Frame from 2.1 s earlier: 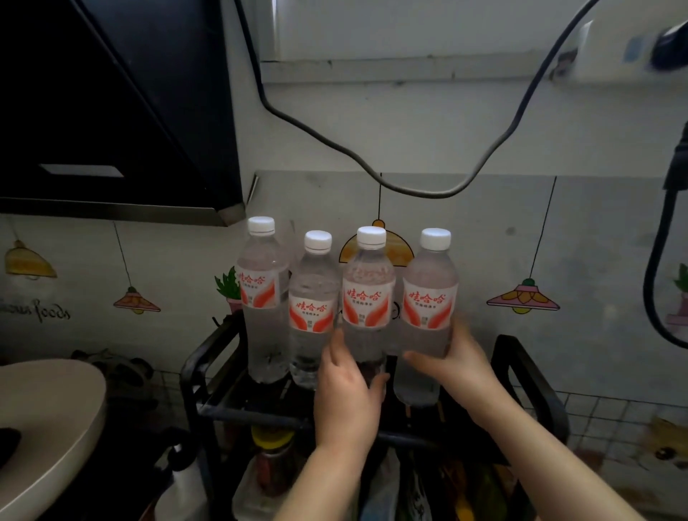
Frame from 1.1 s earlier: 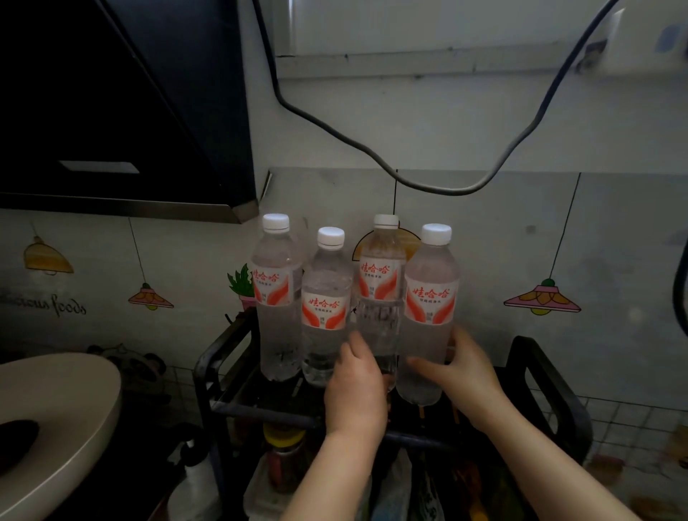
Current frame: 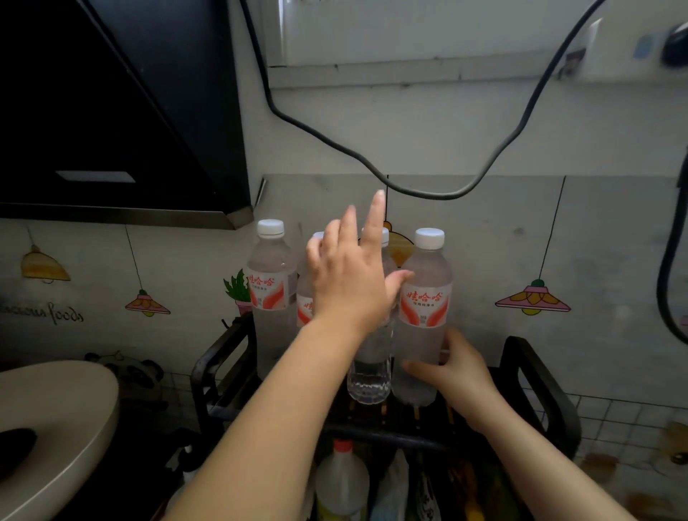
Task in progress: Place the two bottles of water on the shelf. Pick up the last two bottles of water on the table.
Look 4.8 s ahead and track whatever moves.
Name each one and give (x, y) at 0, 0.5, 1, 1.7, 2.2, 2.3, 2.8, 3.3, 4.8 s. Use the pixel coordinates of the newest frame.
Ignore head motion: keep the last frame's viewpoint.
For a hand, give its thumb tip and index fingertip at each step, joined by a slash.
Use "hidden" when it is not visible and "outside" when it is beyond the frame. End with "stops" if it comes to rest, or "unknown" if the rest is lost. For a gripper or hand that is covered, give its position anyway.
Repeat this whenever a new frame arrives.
clear water bottle with red and white label: (372, 328) (369, 320) (367, 318) stops
left hand: (409, 264)/(375, 187) (391, 232)/(375, 212) (388, 233)/(372, 214) (401, 288)/(380, 232) (433, 403)/(413, 344) (440, 425)/(421, 365) outside unknown
right hand: (401, 355)/(418, 322) (400, 354)/(417, 323) (396, 353)/(413, 324) (404, 367)/(434, 322) (443, 405)/(461, 355) (457, 423)/(472, 368) outside unknown

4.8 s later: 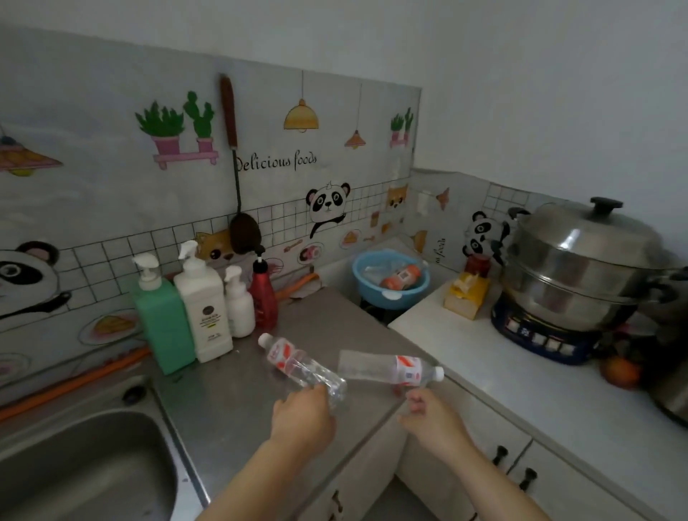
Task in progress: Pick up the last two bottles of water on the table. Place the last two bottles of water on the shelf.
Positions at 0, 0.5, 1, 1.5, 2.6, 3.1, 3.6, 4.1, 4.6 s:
frosted water bottle with red and white label: (389, 370) (389, 370) (387, 357) (375, 340) (271, 274) outside hidden hidden hidden
clear water bottle with red and white label: (303, 367) (303, 367) (303, 370) (302, 371) (247, 303) hidden hidden hidden hidden
left hand: (328, 409)/(326, 388) (313, 354)/(302, 354) (321, 357)/(272, 353) (311, 357)/(276, 344) (275, 281)/(222, 251) unknown
right hand: (395, 418)/(401, 396) (386, 359)/(391, 368) (380, 331)/(390, 343) (371, 319)/(377, 325) (252, 256)/(233, 264) unknown

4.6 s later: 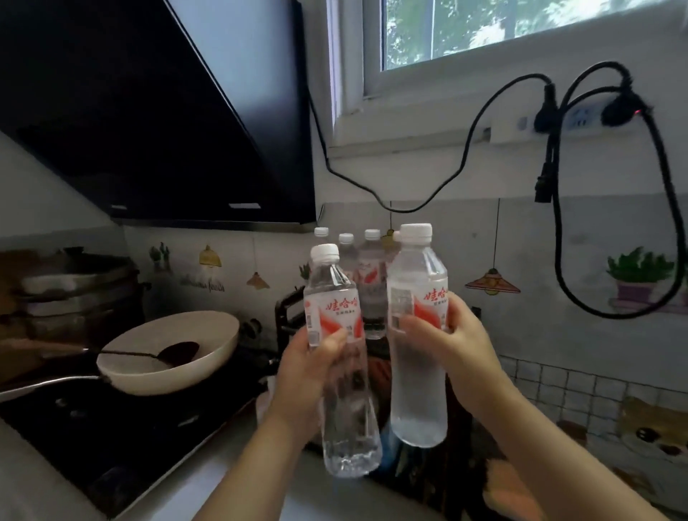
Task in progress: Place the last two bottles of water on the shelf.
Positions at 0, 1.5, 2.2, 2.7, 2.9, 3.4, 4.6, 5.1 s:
frosted water bottle with red and white label: (417, 335) (429, 289) (410, 274) (410, 274) (410, 274) (410, 274) (410, 274) (414, 283)
clear water bottle with red and white label: (340, 361) (357, 288) (420, 285) (429, 294) (438, 296) (444, 298) stops
left hand: (347, 329)/(353, 327) (357, 273)/(369, 263) (427, 278)/(429, 259) (434, 294)/(432, 267) (433, 294)/(426, 269) (432, 308)/(427, 286) (388, 298)/(383, 276) (385, 275)/(379, 242)
right hand: (398, 323)/(404, 296) (413, 281)/(429, 267) (400, 273)/(425, 241) (415, 284)/(433, 256) (423, 281)/(446, 254) (423, 296)/(453, 274) (412, 229)/(434, 212) (427, 233)/(423, 225)

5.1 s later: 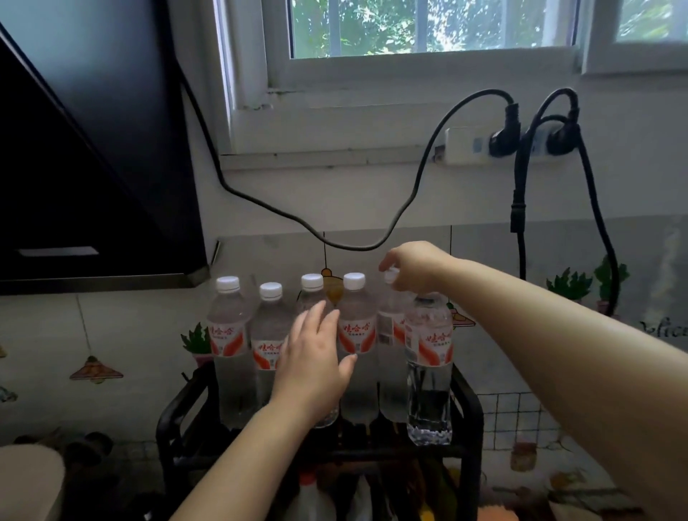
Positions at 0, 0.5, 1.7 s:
left hand: (357, 343)/(335, 294) (347, 316)/(330, 263) (349, 321)/(335, 273)
right hand: (393, 273)/(378, 261) (392, 278)/(380, 269) (380, 278)/(402, 278)

